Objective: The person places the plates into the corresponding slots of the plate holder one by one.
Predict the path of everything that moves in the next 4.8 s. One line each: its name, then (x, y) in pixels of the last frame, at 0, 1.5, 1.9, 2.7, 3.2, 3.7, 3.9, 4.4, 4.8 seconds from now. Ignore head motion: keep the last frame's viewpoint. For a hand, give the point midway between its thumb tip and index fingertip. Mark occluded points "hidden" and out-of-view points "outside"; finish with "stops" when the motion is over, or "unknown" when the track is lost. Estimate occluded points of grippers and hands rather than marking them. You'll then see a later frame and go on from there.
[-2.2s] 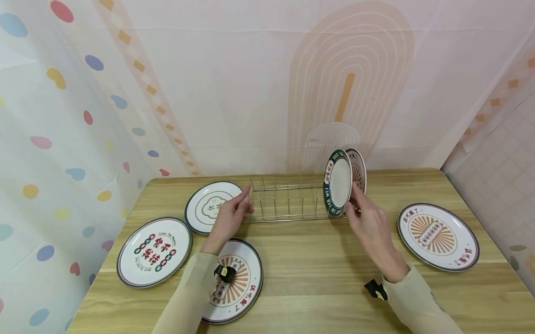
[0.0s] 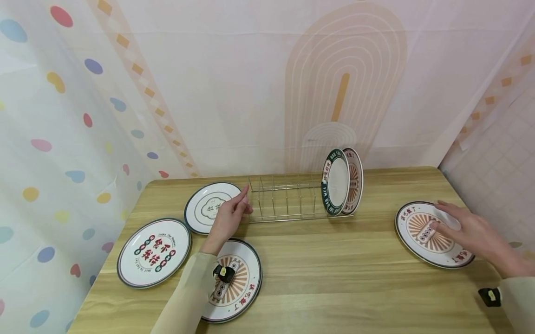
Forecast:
white plate with orange sunburst: (436, 234) (434, 246) (434, 251) (424, 249) (419, 242) (415, 227) (412, 222) (399, 210) (386, 202)
right hand: (418, 213) (434, 223) (441, 227) (435, 227) (435, 222) (438, 210) (434, 205) (421, 197) (408, 191)

